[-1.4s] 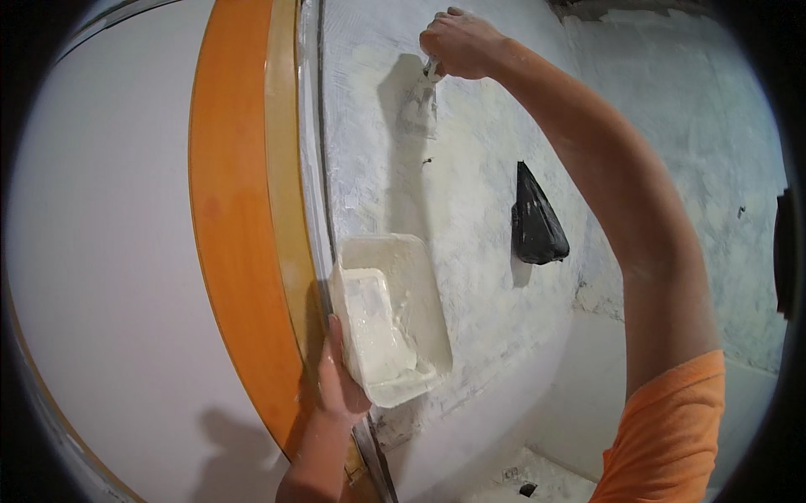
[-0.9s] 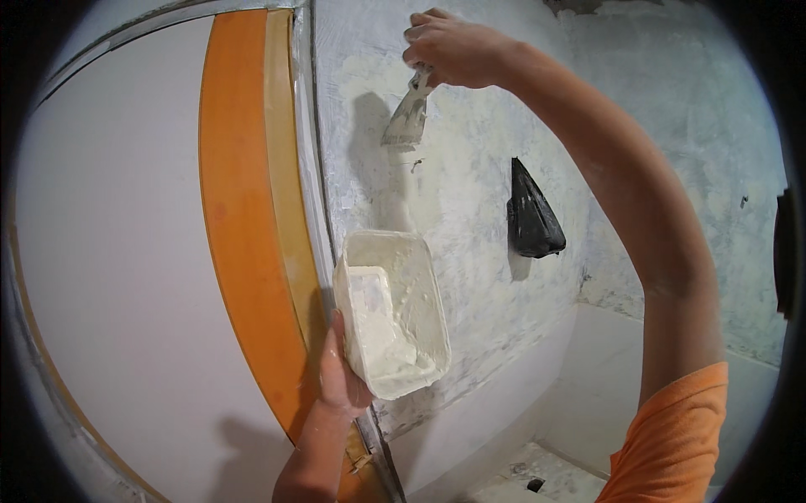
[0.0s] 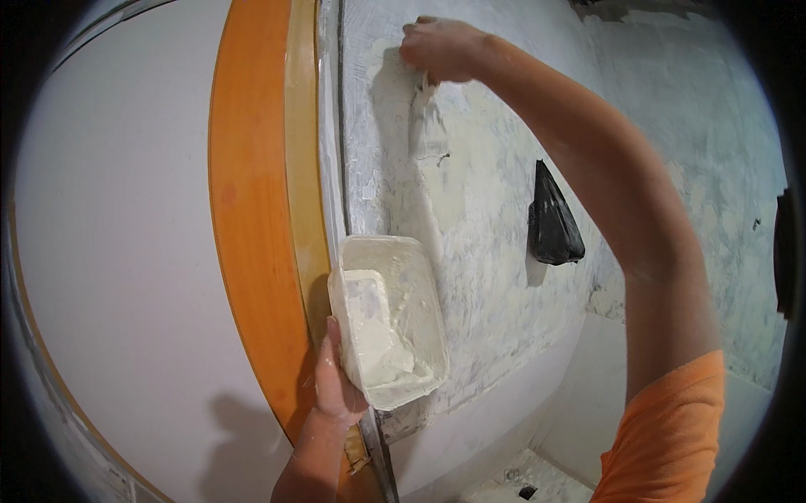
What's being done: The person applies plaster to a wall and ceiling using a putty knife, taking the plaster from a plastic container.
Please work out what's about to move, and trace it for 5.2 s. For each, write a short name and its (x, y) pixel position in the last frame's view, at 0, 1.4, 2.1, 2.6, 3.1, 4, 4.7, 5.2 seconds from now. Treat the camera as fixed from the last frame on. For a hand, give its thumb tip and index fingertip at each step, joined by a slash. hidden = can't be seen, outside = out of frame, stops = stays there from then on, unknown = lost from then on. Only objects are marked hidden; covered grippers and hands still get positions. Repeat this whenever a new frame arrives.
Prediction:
white plastic plaster container: (389, 321) (349, 338) (350, 336) (380, 332) (354, 337) (329, 340) (321, 364) (330, 385)
putty knife: (427, 111) (436, 224) (442, 249) (419, 162) (479, 266) (425, 291) (425, 302) (454, 314)
left hand: (326, 320)/(372, 305) (291, 353)/(323, 329) (297, 354)/(318, 332) (317, 341)/(351, 318) (305, 354)/(325, 332) (275, 364)/(298, 340) (276, 384)/(297, 362) (272, 407)/(298, 380)
right hand: (435, 75)/(426, 60) (447, 248)/(448, 224) (448, 278)/(453, 247) (428, 194)/(431, 164) (491, 293)/(493, 264) (442, 318)/(442, 287) (440, 339)/(444, 306) (459, 342)/(465, 310)

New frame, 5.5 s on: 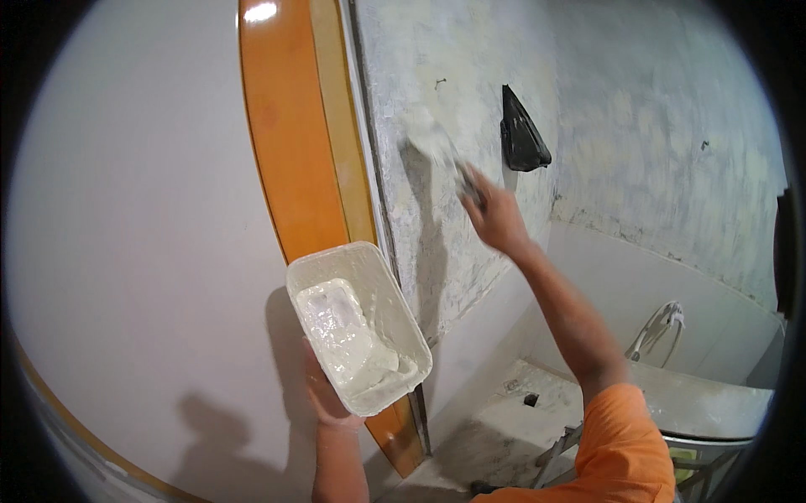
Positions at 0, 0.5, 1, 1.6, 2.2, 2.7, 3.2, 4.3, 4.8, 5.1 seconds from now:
white plastic plaster container: (359, 327) (383, 339) (446, 384) (457, 385) (489, 390) (490, 377) (491, 354) (496, 321) (485, 329) (467, 341)
putty knife: (451, 161) (461, 275) (550, 337) (538, 354) (552, 345) (552, 351) (549, 339) (555, 346) (546, 353) (523, 328)
left hand: (306, 348)/(336, 317) (329, 364)/(357, 333) (411, 404)/(431, 381) (430, 404)/(434, 383) (458, 403)/(467, 382) (457, 388)/(463, 369) (460, 369)/(473, 348) (463, 337)/(480, 313) (453, 344)/(466, 321) (435, 363)/(446, 333)
right hand: (465, 196)/(466, 163) (485, 294)/(469, 260) (585, 346)/(565, 321) (572, 366)/(557, 345) (584, 353)/(573, 334) (590, 348)/(576, 334) (583, 337)/(567, 323) (587, 349)/(566, 338) (575, 354)/(558, 343) (559, 335)/(546, 316)

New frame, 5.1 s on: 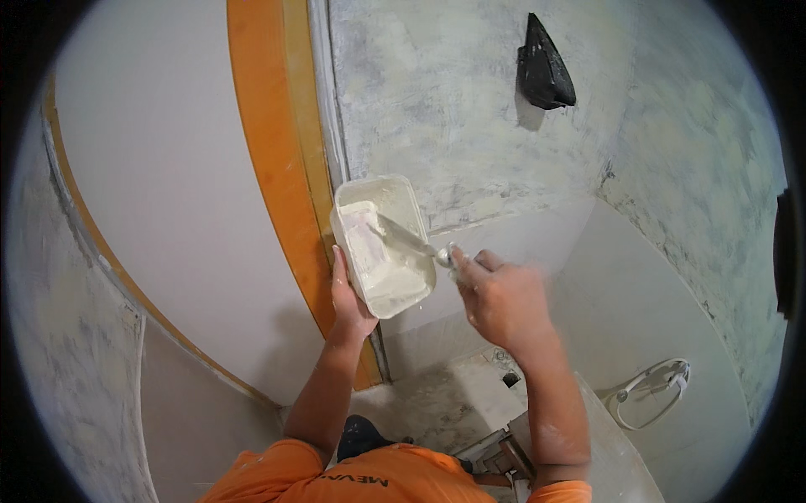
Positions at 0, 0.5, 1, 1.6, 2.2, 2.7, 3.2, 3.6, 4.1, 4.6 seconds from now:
white plastic plaster container: (384, 245) (381, 276) (372, 292) (381, 291) (399, 301) (358, 252) (328, 248) (380, 289) (411, 298) (382, 284)
putty knife: (426, 249) (414, 318) (411, 348) (412, 297) (434, 279) (398, 303) (416, 301) (447, 300) (419, 315) (437, 298)
left hand: (336, 248)/(369, 230) (347, 273)/(368, 263) (333, 294)/(360, 280) (340, 295)/(368, 281) (360, 302)/(392, 290) (317, 264)/(345, 243) (291, 267)/(317, 244) (337, 281)/(365, 273) (376, 290)/(404, 288) (340, 281)/(369, 270)
right hand: (471, 281)/(464, 251) (436, 329)/(436, 329) (420, 344)/(419, 355) (438, 321)/(440, 318) (461, 315)/(467, 282) (442, 349)/(418, 312) (464, 353)/(449, 310) (480, 331)/(476, 302) (443, 360)/(435, 324) (473, 333)/(467, 301)

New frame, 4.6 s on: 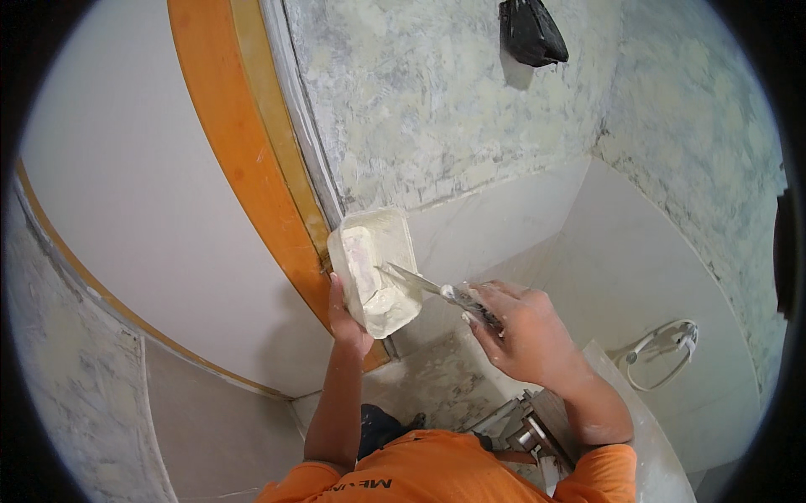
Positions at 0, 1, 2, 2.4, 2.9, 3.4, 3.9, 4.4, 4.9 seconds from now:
white plastic plaster container: (375, 272) (375, 284) (324, 135) (253, 41) (227, 42) (222, 40) (222, 43) (239, 76) (272, 158)
putty knife: (437, 289) (438, 306) (442, 13) outside outside outside (335, 46) outside (383, 170)
left hand: (331, 276)/(360, 258) (344, 275)/(368, 276) (262, 143)/(320, 128) (192, 58)/(249, 44) (172, 62)/(218, 45) (172, 55)/(214, 42) (171, 64)/(213, 50) (190, 93)/(233, 77) (227, 178)/(264, 155)
right hand: (480, 325)/(471, 290) (481, 306)/(472, 301) (473, 46)/(445, 45) outside (334, 35)/(340, 4) outside (346, 84)/(351, 52) outside (402, 193)/(401, 161)

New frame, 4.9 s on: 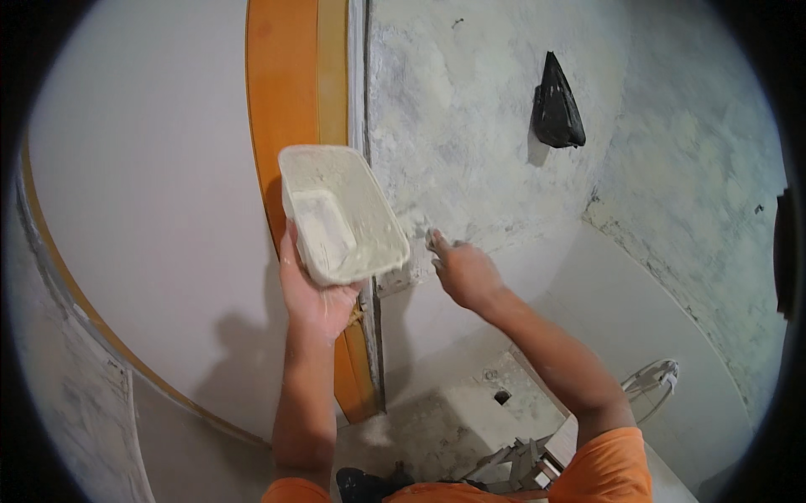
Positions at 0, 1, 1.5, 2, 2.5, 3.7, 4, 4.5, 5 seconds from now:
white plastic plaster container: (341, 214) (340, 308) (368, 314) (355, 302) (338, 258) (300, 172) (296, 200) (318, 210) (322, 221)
putty knife: (427, 236) (423, 370) (450, 353) (451, 347) (438, 321) (403, 79) (409, 191) (418, 41) (431, 192)
left hand: (290, 226)/(329, 207) (295, 317)/(319, 299) (327, 312)/(346, 299) (317, 309)/(345, 300) (297, 271)/(320, 257) (244, 192)/(279, 176) (245, 217)/(274, 201) (271, 227)/(300, 212) (272, 239)/(297, 219)
right hand: (444, 260)/(443, 230) (462, 390)/(443, 360) (493, 372)/(467, 351) (486, 355)/(469, 338) (462, 328)/(450, 335) (406, 122)/(417, 91) (412, 233)/(418, 198) (419, 83)/(424, 49) (437, 234)/(441, 197)

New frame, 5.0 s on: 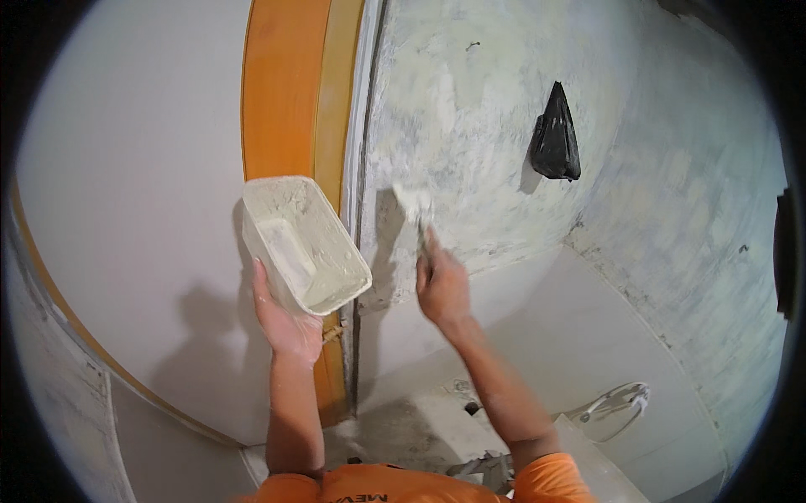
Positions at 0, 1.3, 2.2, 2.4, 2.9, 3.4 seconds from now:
white plastic plaster container: (306, 245) (291, 291) (346, 343) (356, 348) (356, 332) (338, 314)
putty knife: (419, 219) (381, 209) (393, 376) (393, 388) (425, 319) (419, 230)
left hand: (254, 263)/(280, 240) (251, 305)/(269, 282) (289, 346)/(313, 325) (314, 348)/(333, 332) (311, 334)/(338, 319) (297, 322)/(323, 304)
right hand: (421, 262)/(429, 224) (378, 259)/(384, 217) (438, 398)/(409, 374) (431, 403)/(405, 382) (451, 335)/(423, 326) (426, 253)/(410, 228)

